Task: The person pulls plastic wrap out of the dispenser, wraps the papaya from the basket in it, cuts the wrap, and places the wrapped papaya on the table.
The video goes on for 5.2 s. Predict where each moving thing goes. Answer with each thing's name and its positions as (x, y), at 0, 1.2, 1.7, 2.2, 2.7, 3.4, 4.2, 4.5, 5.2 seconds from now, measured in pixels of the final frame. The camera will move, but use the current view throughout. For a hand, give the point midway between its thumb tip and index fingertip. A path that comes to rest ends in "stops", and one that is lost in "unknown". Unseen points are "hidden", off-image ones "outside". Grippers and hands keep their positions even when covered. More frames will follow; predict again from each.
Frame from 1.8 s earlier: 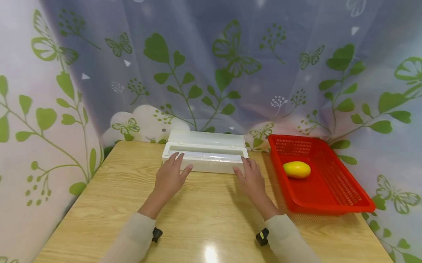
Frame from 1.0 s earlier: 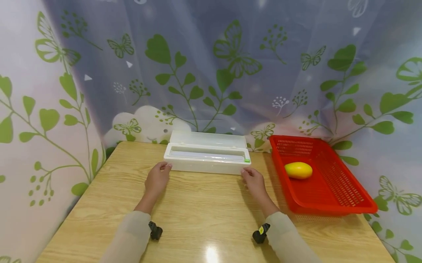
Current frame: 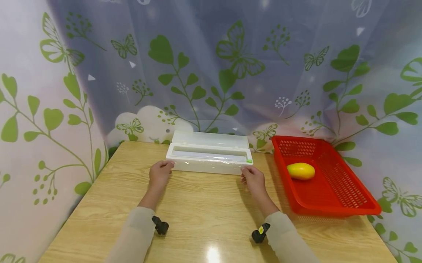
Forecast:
clear plastic wrap sheet: (209, 162) (209, 162) (209, 157) (209, 156) (209, 154) (210, 151) (210, 148) (210, 146) (210, 143)
left hand: (175, 161) (174, 160) (175, 153) (176, 152) (176, 148) (176, 143) (176, 137) (176, 135) (175, 128)
right hand: (240, 167) (242, 167) (242, 158) (241, 157) (242, 155) (243, 149) (245, 142) (246, 139) (248, 133)

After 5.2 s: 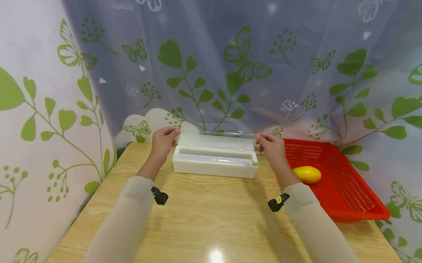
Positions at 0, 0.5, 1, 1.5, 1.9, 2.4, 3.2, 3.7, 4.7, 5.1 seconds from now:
clear plastic wrap sheet: (216, 145) (217, 142) (217, 140) (217, 137) (217, 135) (218, 133) (218, 128) (219, 130) (217, 166) (215, 182)
left hand: (182, 129) (181, 125) (181, 120) (180, 115) (180, 111) (178, 107) (177, 101) (176, 104) (163, 173) (161, 197)
right hand: (254, 135) (255, 131) (257, 126) (258, 122) (260, 118) (261, 113) (264, 105) (268, 110) (274, 174) (273, 205)

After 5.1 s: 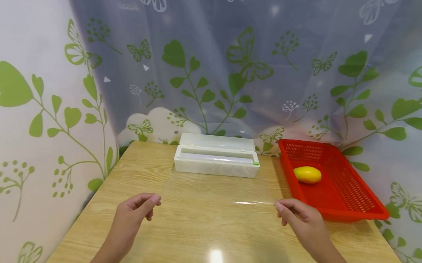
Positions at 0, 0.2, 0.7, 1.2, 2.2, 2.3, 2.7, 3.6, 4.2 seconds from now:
clear plastic wrap sheet: (217, 180) (217, 185) (216, 194) (214, 200) (214, 203) stops
left hand: (163, 194) (162, 204) (164, 219) (167, 228) (170, 227) (171, 227) (172, 229) stops
right hand: (274, 203) (271, 216) (265, 232) (261, 241) (255, 235) (255, 235) (254, 236) (272, 211) (298, 174)

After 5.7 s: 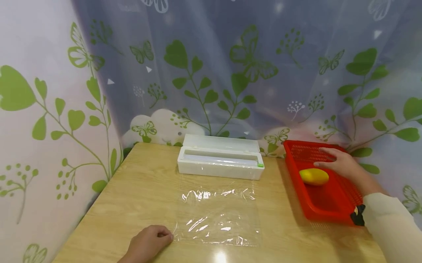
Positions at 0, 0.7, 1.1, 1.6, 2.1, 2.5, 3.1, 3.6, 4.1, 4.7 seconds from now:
yellow papaya: (314, 177) (314, 177) (314, 177) (314, 177) (314, 177) (314, 177) (313, 174) (318, 163) (320, 153) (301, 154)
right hand: (310, 154) (308, 156) (305, 159) (302, 165) (304, 168) (304, 169) (304, 166) (310, 155) (312, 146) (294, 146)

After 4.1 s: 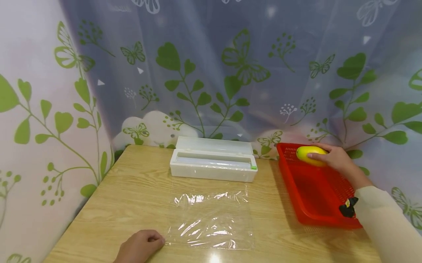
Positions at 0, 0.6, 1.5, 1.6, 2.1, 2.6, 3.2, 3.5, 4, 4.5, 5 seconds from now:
yellow papaya: (312, 156) (292, 157) (238, 178) (234, 181) (214, 193) (209, 200) (209, 202) (209, 199) stops
right hand: (304, 148) (287, 149) (235, 169) (230, 172) (212, 183) (207, 191) (206, 192) (206, 192) (209, 189) (222, 190) (242, 222)

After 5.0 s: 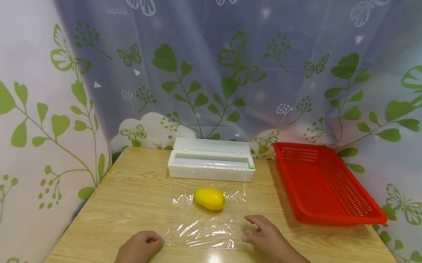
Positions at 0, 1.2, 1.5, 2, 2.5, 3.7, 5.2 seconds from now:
clear plastic wrap sheet: (210, 212) (209, 212) (210, 212) (209, 213) (209, 211) (210, 195) (210, 189)
left hand: (166, 237) (166, 236) (166, 235) (165, 236) (165, 233) (168, 196) (175, 173)
right hand: (241, 222) (248, 242) (251, 243) (247, 246) (248, 235) (251, 196) (246, 178)

